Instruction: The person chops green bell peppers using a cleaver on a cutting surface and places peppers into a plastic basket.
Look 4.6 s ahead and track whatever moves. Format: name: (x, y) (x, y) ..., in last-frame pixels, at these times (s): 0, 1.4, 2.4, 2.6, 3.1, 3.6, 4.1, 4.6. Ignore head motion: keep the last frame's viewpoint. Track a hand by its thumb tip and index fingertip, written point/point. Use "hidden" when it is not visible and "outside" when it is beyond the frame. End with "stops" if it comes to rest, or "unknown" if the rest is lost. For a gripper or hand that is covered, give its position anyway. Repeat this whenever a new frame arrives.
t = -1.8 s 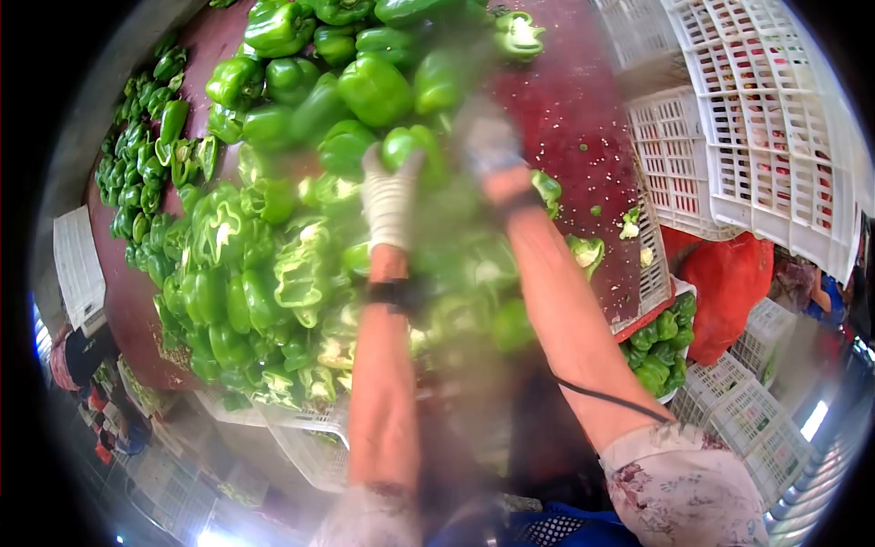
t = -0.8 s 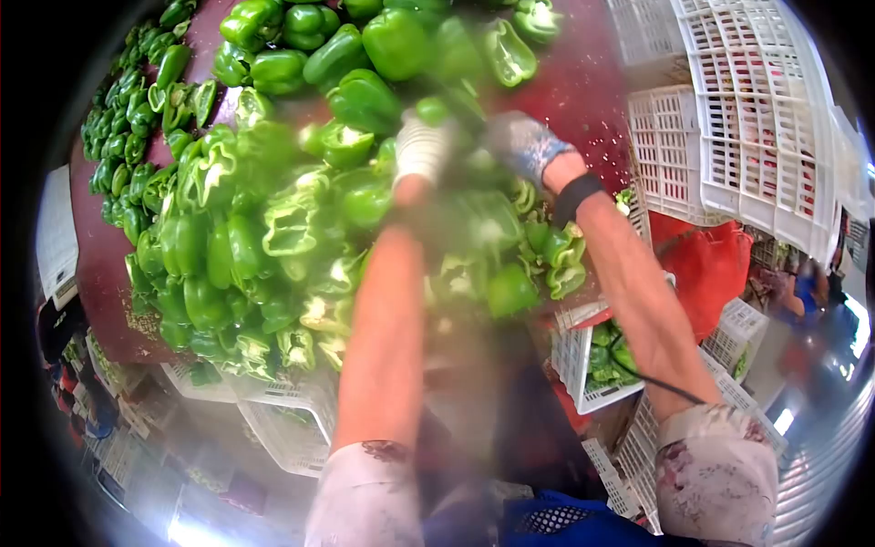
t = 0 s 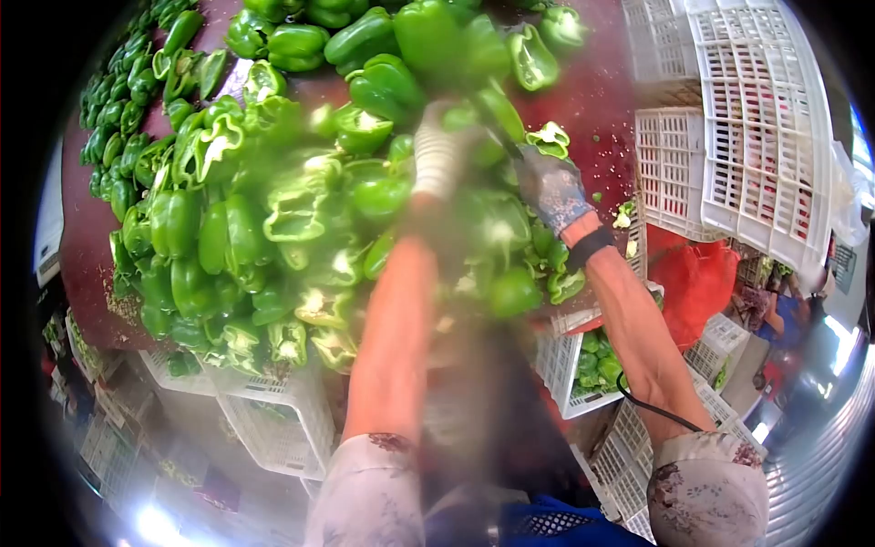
dark-bladed cleaver: (495, 126) (378, 50) (427, 130) (467, 132) (423, 39) (364, 44) (390, 91) (335, 42)
long dark green bell pepper: (361, 38) (361, 38) (361, 38) (361, 38) (364, 79) (376, 97) (378, 100) hidden
glossy green bell pepper: (298, 45) (298, 45) (298, 45) (298, 45) (298, 45) (298, 45) (298, 45) (317, 56)
left hand: (482, 129)/(460, 108) (258, 217)/(230, 221) (414, 211)/(387, 187) (404, 118)/(375, 101) (360, 53)/(343, 41) (348, 104)/(344, 112) (330, 93)/(321, 96) (306, 56)/(288, 45)
right hand: (515, 166)/(520, 161) (418, 119)/(420, 110) (452, 167)/(453, 162) (503, 167)/(499, 157) (450, 63)/(454, 62) (406, 95)/(410, 94) (428, 120)/(422, 111) (372, 82)/(375, 70)

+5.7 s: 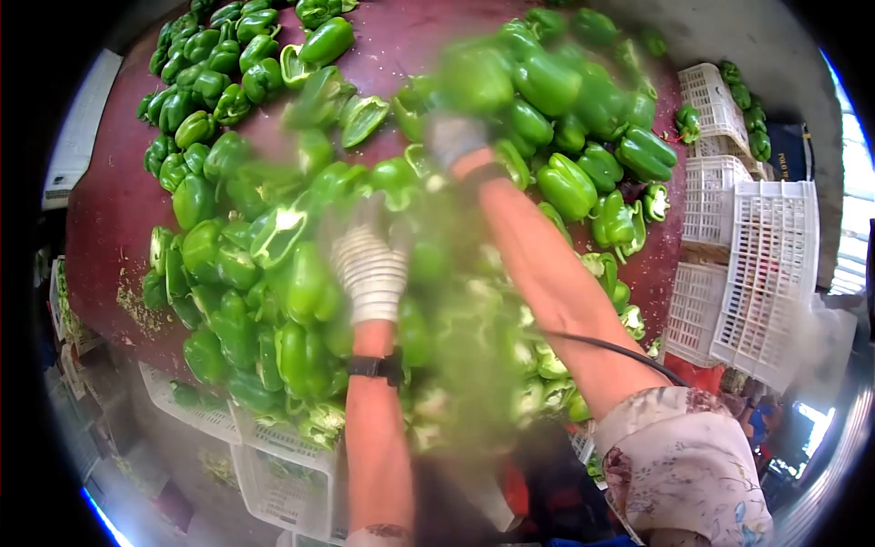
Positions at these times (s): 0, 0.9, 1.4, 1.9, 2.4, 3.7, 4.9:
dark-bladed cleaver: (417, 116) (485, 172) (474, 233) (537, 261) (670, 277) (675, 252) (617, 198)
left hand: (399, 226)/(378, 198) (412, 219)/(384, 191) (430, 265)/(401, 243) (488, 290)/(452, 258) (613, 230)/(607, 203) (633, 205)/(608, 170) (609, 177)/(599, 161)
right hand: (433, 123)/(438, 128) (506, 208)/(508, 207) (497, 267)/(493, 264) (568, 301)/(567, 297) (674, 312)/(674, 308) (674, 289)/(671, 290) (620, 243)/(620, 241)

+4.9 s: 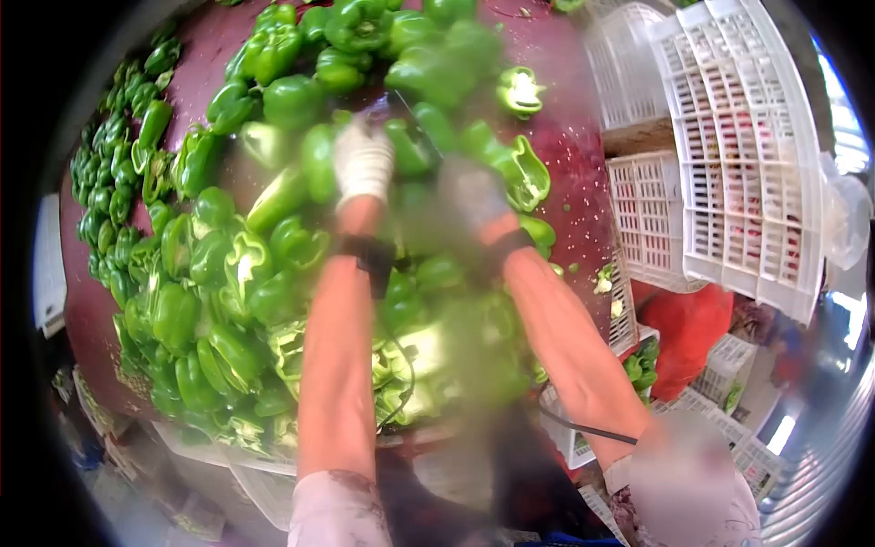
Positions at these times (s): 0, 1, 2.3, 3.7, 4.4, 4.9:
dark-bladed cleaver: (417, 130) (420, 459) (439, 401) (288, 460) (338, 191) (443, 218)
large green bell pepper: hidden (275, 475) (427, 400) hidden hidden hidden
left hand: (379, 116)/(369, 105) (268, 500)/(250, 466) (418, 424)/(397, 404) (183, 431)/(182, 426) (249, 327)/(230, 309) (343, 150)/(311, 129)
right hand: (447, 182)/(451, 178) (458, 435)/(455, 435) (471, 419)/(471, 415) (318, 490)/(309, 479) (377, 247)/(380, 225) (463, 283)/(464, 268)

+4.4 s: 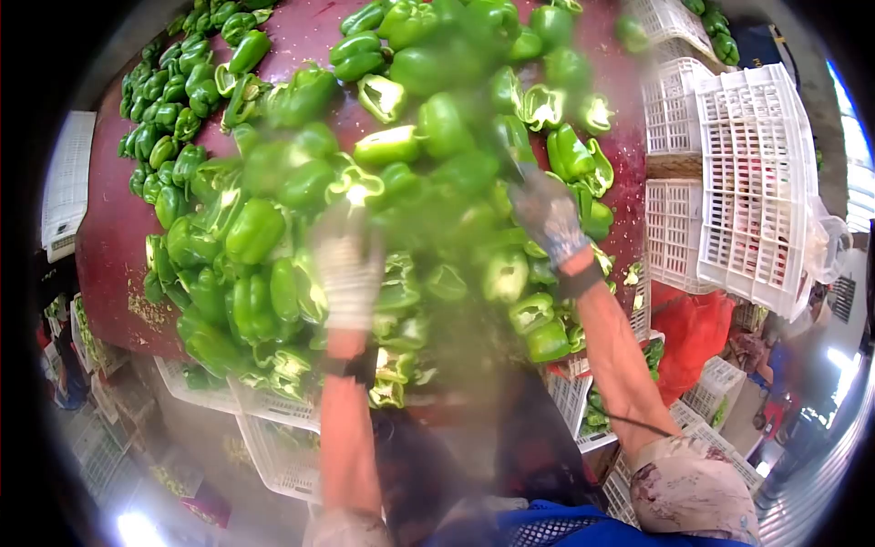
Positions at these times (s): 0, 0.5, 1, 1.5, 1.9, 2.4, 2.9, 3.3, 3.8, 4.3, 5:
dark-bladed cleaver: (492, 137) (559, 181) (590, 181) (505, 121) (427, 85) (417, 121) (385, 122) (365, 40) (355, 73) (443, 57) (508, 182)
left hand: (372, 230)/(361, 207) (473, 111)/(439, 86) (525, 181)/(508, 130) (448, 282)/(441, 251) (402, 237)/(375, 195) (397, 245)/(371, 212) (405, 248)/(380, 220) (405, 244)/(380, 217) (399, 234)/(380, 209) (410, 225)/(383, 200) (542, 6)/(524, 9)
right hand: (516, 187)/(519, 172) (566, 231)/(567, 221) (590, 249)/(593, 240) (521, 166)/(525, 155) (454, 103)/(459, 98) (447, 146)/(456, 146) (397, 138)/(405, 134) (372, 78)/(385, 82) (364, 107)/(366, 108) (446, 83)/(451, 85) (535, 211)/(533, 198)

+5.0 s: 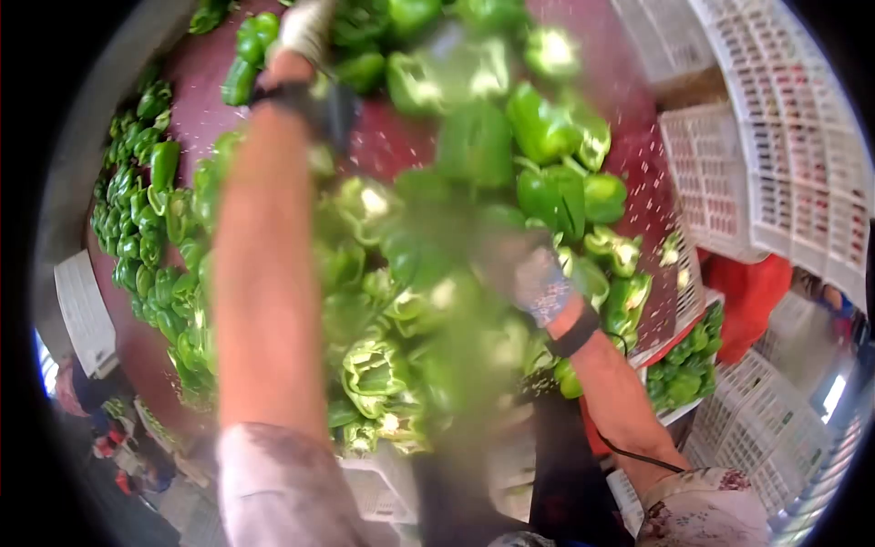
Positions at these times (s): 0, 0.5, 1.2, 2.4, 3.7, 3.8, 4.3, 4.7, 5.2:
dark-bladed cleaver: (440, 226) (464, 122) (397, 176) (474, 424) (490, 409) (495, 414) (394, 423) (310, 267) (240, 15)
green bell pepper: (358, 25) (306, 101) (383, 160) hidden hidden hidden hidden hidden hidden
large green bell pepper: hidden hidden hidden (291, 435) (456, 402) (465, 393) hidden hidden hidden
left hand: outside (274, 94)/(261, 75) (349, 178)/(354, 176) (282, 466)/(253, 428) (453, 417)/(439, 410) (459, 411)/(445, 404) (339, 441)/(329, 430) (275, 369)/(238, 348) (297, 312)/(251, 280)
right hand: (489, 250)/(481, 234) (496, 220)/(498, 207) (429, 201)/(432, 203) (528, 418)/(524, 415) (515, 433)/(507, 426) (519, 440)/(513, 429) (440, 458)/(425, 449) (355, 362)/(367, 333) (272, 57)/(276, 42)

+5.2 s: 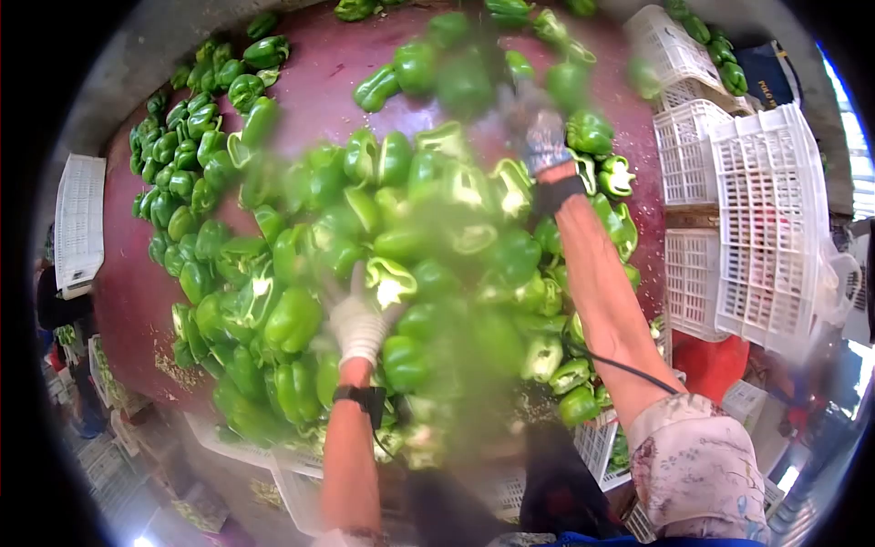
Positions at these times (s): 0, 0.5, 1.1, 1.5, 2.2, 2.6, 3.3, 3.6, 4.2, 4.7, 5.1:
dark-bladed cleaver: (492, 55) (450, 47) (524, 48) (587, 124) (571, 97) (595, 110) (627, 147) (630, 150) (632, 70) (575, 74) (577, 52)
right hand: (501, 107)/(504, 97) (460, 86)/(460, 88) (523, 103)/(526, 101) (569, 164)/(573, 165) (539, 125)/(543, 130) (574, 152)/(576, 153) (644, 150)/(639, 141) (646, 169)/(641, 163) (595, 92)/(600, 94) (564, 117)/(567, 116) (581, 112)/(585, 109)

